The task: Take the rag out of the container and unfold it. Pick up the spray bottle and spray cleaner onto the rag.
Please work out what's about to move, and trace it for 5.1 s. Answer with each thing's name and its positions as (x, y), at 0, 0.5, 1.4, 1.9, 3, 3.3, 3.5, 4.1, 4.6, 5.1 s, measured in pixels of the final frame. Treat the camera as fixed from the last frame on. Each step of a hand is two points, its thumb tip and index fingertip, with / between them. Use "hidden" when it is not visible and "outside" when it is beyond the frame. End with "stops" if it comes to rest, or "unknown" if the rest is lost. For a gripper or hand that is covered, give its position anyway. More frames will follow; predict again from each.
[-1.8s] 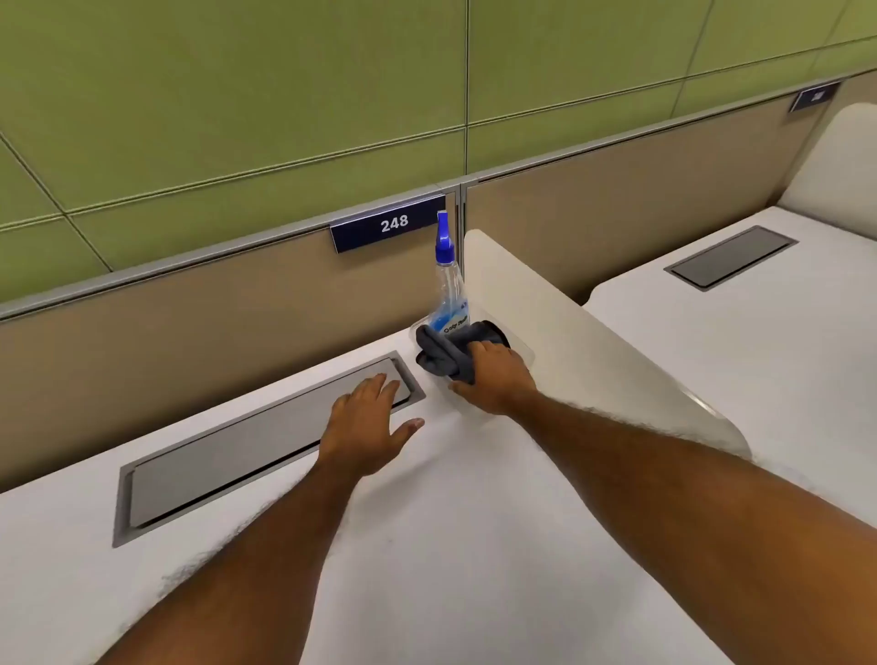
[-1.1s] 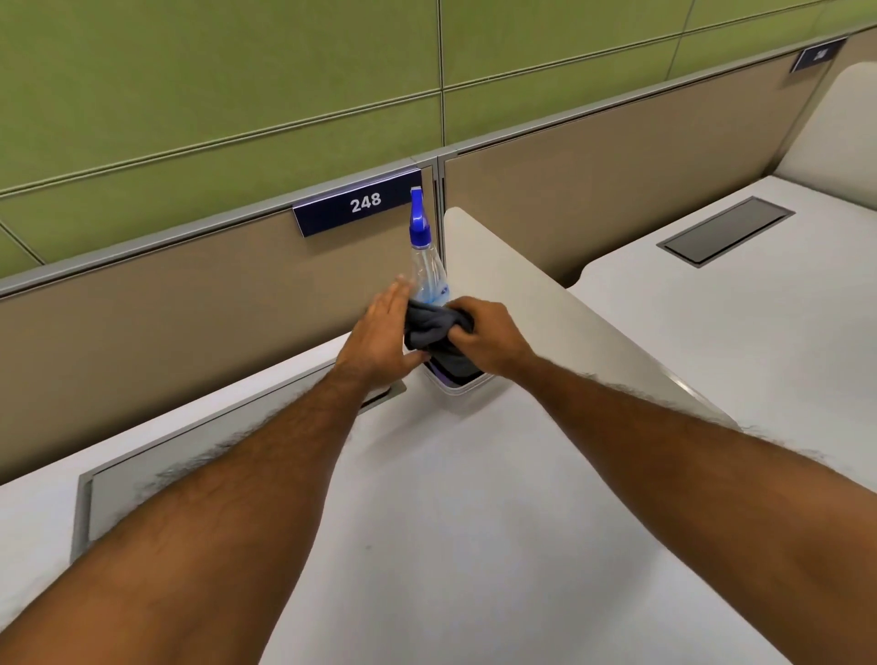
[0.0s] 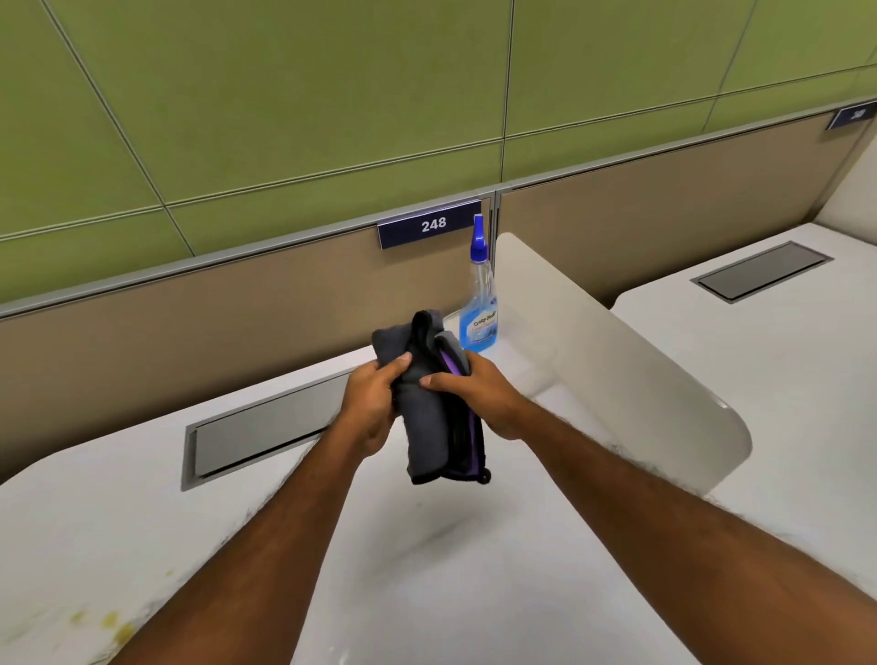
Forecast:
dark grey rag: (433, 400) (383, 459) (362, 441) (353, 433) (315, 424) (315, 431) (314, 431) (313, 436) (313, 440) (328, 447)
blue spray bottle: (480, 295) (480, 295) (475, 294) (476, 278) (474, 523) (474, 539) (474, 543) (489, 526) (506, 514) (512, 446)
left hand: (410, 359)/(419, 360) (347, 446)/(368, 439) (326, 435)/(341, 417) (320, 429)/(333, 414) (264, 395)/(302, 389) (264, 400)/(301, 395) (262, 399)/(298, 395) (258, 404)/(299, 399) (262, 404)/(299, 401) (272, 417)/(311, 409)
right hand: (422, 380)/(432, 362) (415, 408)/(408, 408) (463, 284)/(491, 264) (468, 260)/(481, 250) (398, 458)/(396, 451) (389, 473)/(391, 464) (394, 477)/(395, 464) (405, 465)/(407, 453) (426, 469)/(427, 438) (481, 416)/(478, 387)

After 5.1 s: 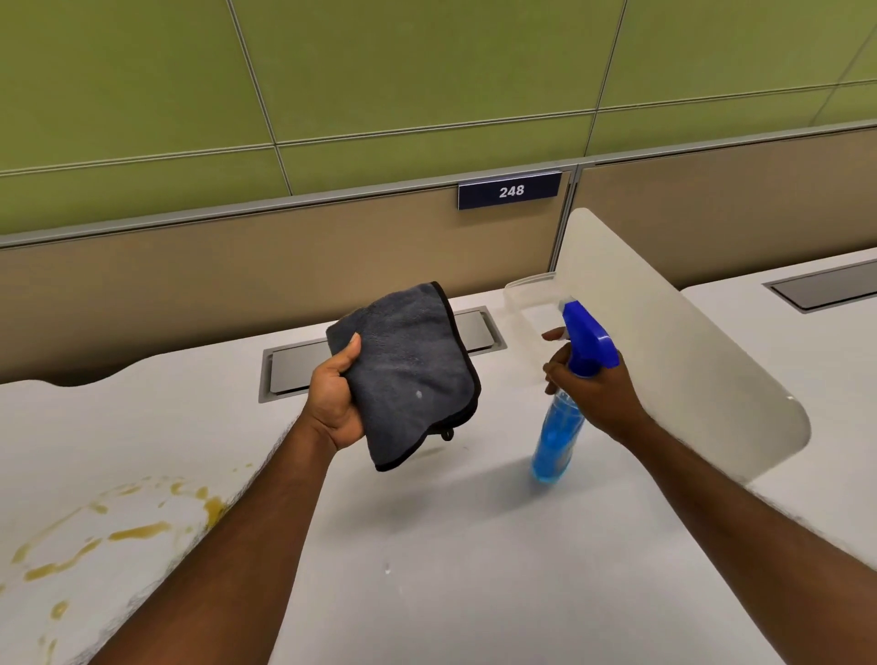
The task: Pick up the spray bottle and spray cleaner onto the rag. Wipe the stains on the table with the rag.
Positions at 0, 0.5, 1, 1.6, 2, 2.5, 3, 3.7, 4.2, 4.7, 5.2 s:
dark grey rag: (407, 373) (415, 380) (415, 381) (384, 420) (257, 520) (155, 655) (245, 637) (236, 599) (248, 625) (215, 618) (163, 660)
blue spray bottle: (569, 402) (586, 367) (593, 375) (616, 375) stops
left hand: (365, 338)/(396, 338) (371, 347)/(399, 345) (368, 347)/(397, 344) (336, 376)/(373, 378) (181, 452)/(215, 464) (45, 655)/(43, 650) (160, 616)/(156, 607) outside/(23, 621) outside outside outside
right hand: (547, 368)/(549, 341) (580, 311)/(605, 300) (575, 325)/(618, 313) (394, 532)/(419, 454) (296, 517)/(283, 498) (225, 548)/(209, 541) (291, 538)/(298, 523) (178, 639)/(229, 557) outside/(242, 583) outside/(209, 580) outside/(157, 626)

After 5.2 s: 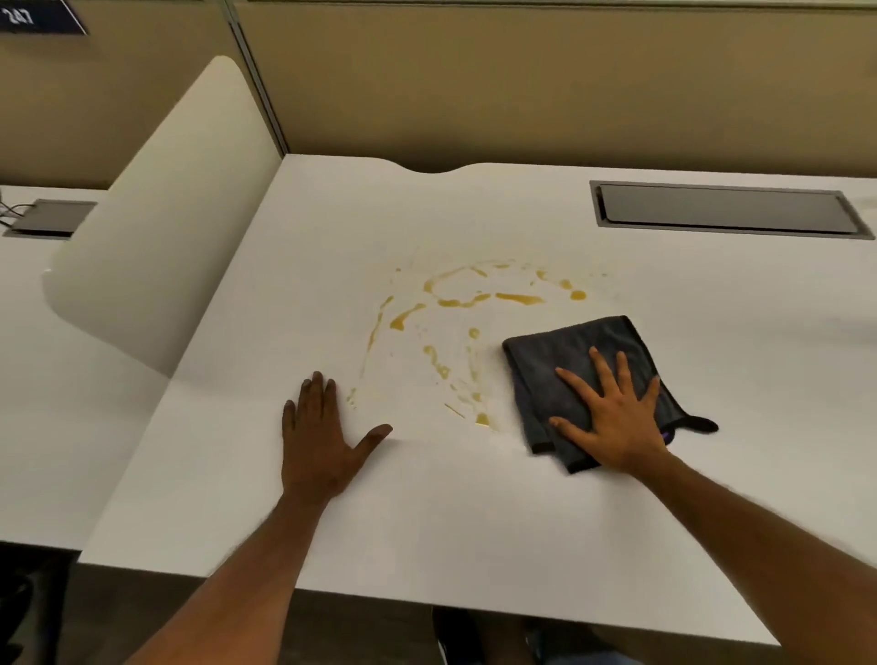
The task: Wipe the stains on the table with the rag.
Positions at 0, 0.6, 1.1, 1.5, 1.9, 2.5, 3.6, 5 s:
dark grey rag: (586, 389) (559, 390) (563, 399) (547, 434) (519, 410) (414, 423) (434, 352) (442, 294)
left hand: (381, 424)/(327, 384) (364, 426)/(330, 386) (363, 424)/(326, 384) (360, 422)/(318, 384) (362, 422)/(323, 384) (313, 415)/(317, 368) (298, 367)/(298, 339) (341, 300)/(341, 273)
right hand: (553, 416)/(563, 368) (505, 412)/(535, 359) (515, 424)/(540, 371) (513, 475)/(522, 412) (463, 417)/(487, 367) (359, 444)/(383, 388) (396, 377)/(407, 327) (410, 295)/(418, 281)

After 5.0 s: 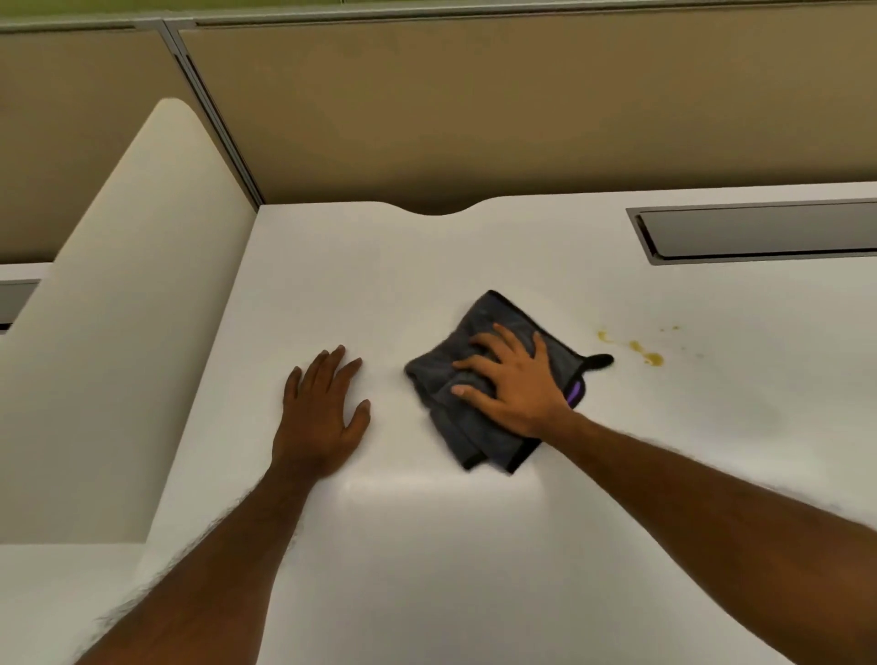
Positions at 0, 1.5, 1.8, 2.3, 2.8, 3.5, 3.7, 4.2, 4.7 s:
dark grey rag: (493, 380) (660, 494) (652, 420) (676, 488) outside (645, 314) (594, 314) (476, 359) (486, 408)
left hand: (364, 403)/(357, 362) (456, 435)/(434, 389) (496, 432)/(468, 386) (532, 421)/(508, 374) (551, 406)/(524, 363) (522, 381)/(483, 355) (481, 388)/(447, 361) (404, 393)/(381, 359) (419, 414)/(396, 382)
right hand: (456, 389)/(457, 362) (609, 505)/(616, 455) (598, 436)/(611, 372) (629, 509)/(634, 440) (816, 424)/(871, 383) (595, 318)/(621, 275) (546, 320)/(572, 275) (427, 378)/(448, 323) (430, 431)/(453, 365)

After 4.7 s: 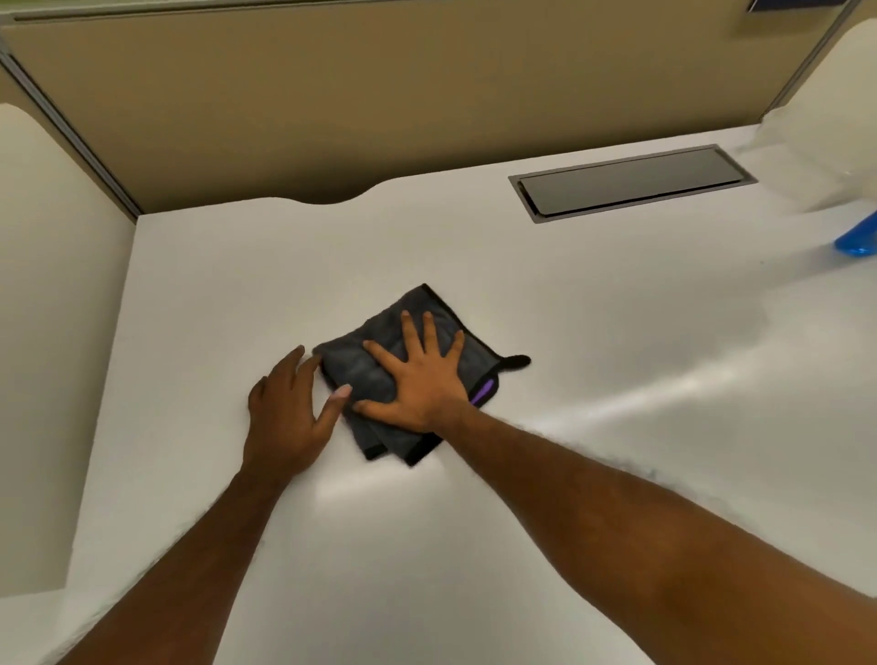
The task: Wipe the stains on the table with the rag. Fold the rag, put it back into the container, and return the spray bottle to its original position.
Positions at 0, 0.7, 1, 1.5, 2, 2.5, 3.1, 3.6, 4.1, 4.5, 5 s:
dark grey rag: (408, 373) (564, 553) (619, 575) (741, 531) outside outside outside outside outside outside outside
left hand: (342, 388)/(318, 365) (430, 415)/(408, 380) (481, 445)/(460, 402) (568, 436)/(521, 393) (625, 412)/(638, 361) (582, 264)/(554, 249) (683, 325)/(624, 273) (765, 321)/(744, 245) (787, 281)/(778, 248) (865, 224)/(844, 208) outside/(869, 137)
right hand: (358, 404)/(372, 339) (477, 508)/(489, 431) (506, 510)/(524, 434) (572, 468)/(581, 412) (682, 412)/(662, 374) (709, 366)/(689, 335) (853, 317)/(834, 305) (871, 343)/outside outside outside outside

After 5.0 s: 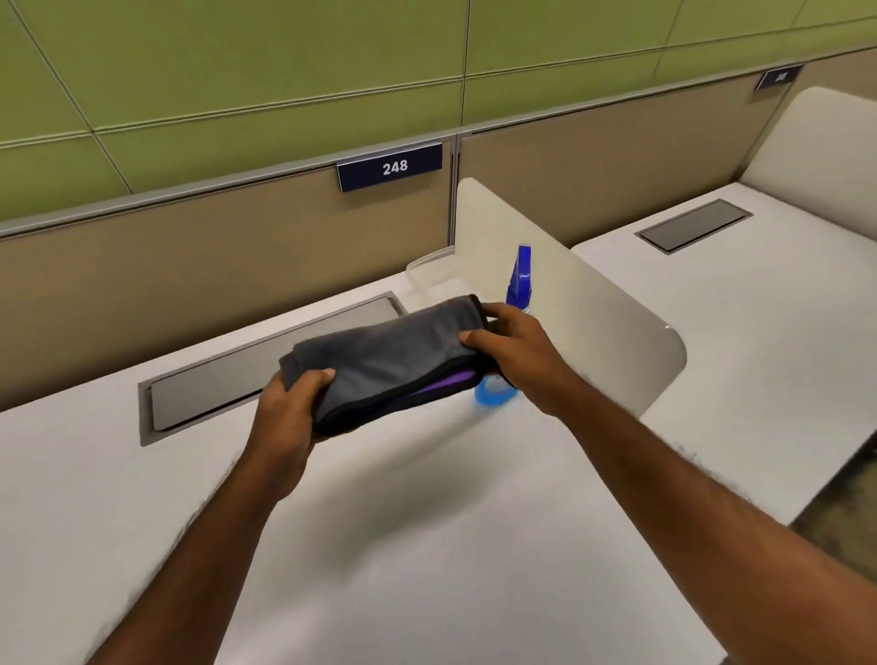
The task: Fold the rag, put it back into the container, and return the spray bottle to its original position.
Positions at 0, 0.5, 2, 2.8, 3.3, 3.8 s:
dark grey rag: (391, 365) (428, 185) (485, 273) (483, 263) stops
blue spray bottle: (510, 329) (510, 329) (510, 329) (510, 329) (505, 335) (507, 231)
left hand: (327, 369)/(330, 356) (382, 202)/(379, 204) (449, 310)/(435, 295) (432, 349)/(412, 340) (424, 384)/(403, 373) (438, 328)/(414, 328)
right hand: (463, 331)/(469, 309) (485, 174)/(484, 177) (489, 284)/(495, 278) (529, 340)/(524, 306) (488, 320)/(505, 303) (484, 208)/(500, 200)

